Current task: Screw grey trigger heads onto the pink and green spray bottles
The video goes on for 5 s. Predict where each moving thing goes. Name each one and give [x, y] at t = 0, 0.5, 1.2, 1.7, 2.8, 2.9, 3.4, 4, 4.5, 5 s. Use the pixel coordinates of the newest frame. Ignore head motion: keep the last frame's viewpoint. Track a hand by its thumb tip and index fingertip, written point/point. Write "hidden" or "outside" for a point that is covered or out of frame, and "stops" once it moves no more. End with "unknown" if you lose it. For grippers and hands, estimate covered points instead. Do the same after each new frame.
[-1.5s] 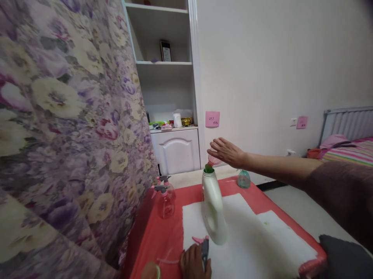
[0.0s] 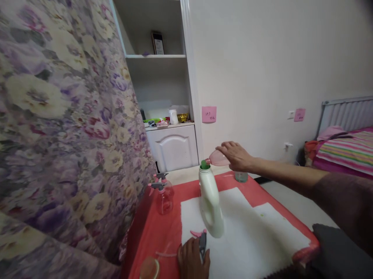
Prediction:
pink translucent spray bottle: [219, 158] [251, 227] [252, 230] [253, 229] [250, 228] [251, 228] [254, 229] [255, 229] [264, 228] [261, 230]
grey trigger head with pink nozzle: [202, 242] [203, 239] [207, 236] [221, 239] [248, 188] [249, 192] [249, 197] [250, 196] [247, 198] [247, 201]
left hand: [201, 248]/[199, 240] [201, 248]/[201, 241] [206, 247]/[203, 242] [225, 249]/[218, 243] [256, 196]/[250, 193] [255, 199]/[252, 198] [255, 203]/[252, 203] [260, 203]/[256, 206] [257, 204]/[253, 209] [259, 206]/[254, 210]
right hand: [233, 162]/[218, 151] [255, 241]/[251, 214] [256, 246]/[250, 215] [259, 244]/[250, 212] [257, 244]/[249, 213] [257, 245]/[249, 214] [259, 244]/[249, 212] [259, 242]/[250, 212] [253, 214]/[251, 213] [251, 217]/[251, 212]

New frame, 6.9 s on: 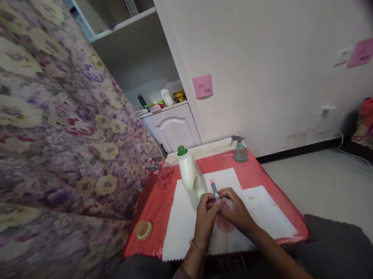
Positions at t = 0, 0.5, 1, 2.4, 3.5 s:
pink translucent spray bottle: [226, 222] [225, 220] [226, 216] [229, 215] [176, 217]
grey trigger head with pink nozzle: [215, 191] [215, 190] [216, 190] [221, 195] [156, 204]
left hand: [221, 200]/[219, 198] [220, 200]/[219, 199] [220, 199]/[220, 196] [233, 222]/[224, 200] [175, 224]/[168, 208]
right hand: [218, 205]/[220, 199] [218, 204]/[217, 199] [221, 218]/[219, 196] [243, 219]/[229, 200] [235, 219]/[228, 207]

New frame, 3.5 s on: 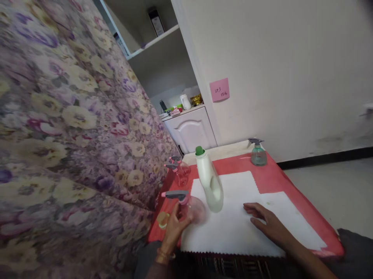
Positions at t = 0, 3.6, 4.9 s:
pink translucent spray bottle: [194, 210] [177, 187] [177, 187]
grey trigger head with pink nozzle: [177, 195] [166, 176] [166, 176]
left hand: [193, 215]/[187, 201] [197, 200]/[195, 192] unknown
right hand: [251, 219]/[244, 207] [251, 216]/[244, 212] [254, 159]/[259, 149]

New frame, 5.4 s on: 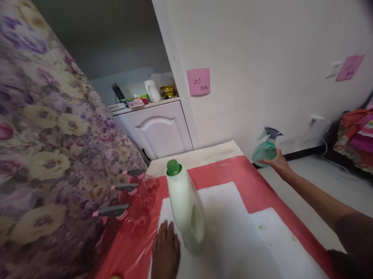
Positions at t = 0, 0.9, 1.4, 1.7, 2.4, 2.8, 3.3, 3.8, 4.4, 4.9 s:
green translucent spray bottle: [240, 184] outside outside outside outside outside outside outside outside outside
all-grey trigger head: [239, 166] [234, 262] outside outside outside outside outside outside outside outside
left hand: [174, 238]/[174, 224] outside outside/[226, 259] outside/[236, 257] outside/[236, 258] outside/[242, 253] [230, 275]/[239, 256] [235, 274]/[235, 252] [233, 272]/[231, 243] [232, 271]/[228, 245]

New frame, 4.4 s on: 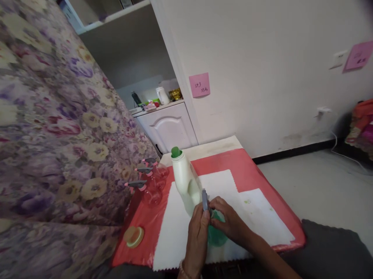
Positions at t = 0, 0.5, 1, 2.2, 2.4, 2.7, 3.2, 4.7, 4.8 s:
all-grey trigger head: [205, 201] [204, 201] [206, 202] [206, 201] [206, 201] [206, 201] [205, 200] [190, 211] [190, 220]
left hand: [208, 211]/[211, 200] [207, 211]/[209, 201] [207, 211]/[209, 206] [208, 211]/[210, 208] [208, 211]/[210, 208] [209, 211]/[210, 207] [208, 210]/[209, 207] [191, 229]/[191, 211] [192, 245]/[191, 219]
right hand: [209, 219]/[208, 214] [209, 219]/[208, 212] [209, 219]/[210, 210] [209, 221]/[209, 211] [210, 221]/[209, 213] [209, 220]/[209, 211] [209, 220]/[207, 210] [213, 243]/[210, 210] [213, 244]/[210, 210]

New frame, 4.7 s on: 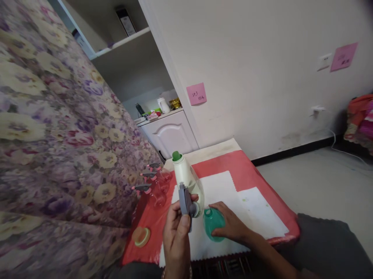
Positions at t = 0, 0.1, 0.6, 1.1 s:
all-grey trigger head: [186, 202] [185, 208] [188, 211] [182, 220]
left hand: [186, 215]/[188, 203] [186, 224]/[187, 208] [188, 224]/[185, 212] [182, 229]/[181, 223]
right hand: [211, 237]/[208, 207] [212, 238]/[209, 207] [213, 243]/[213, 206] [215, 239]/[218, 212]

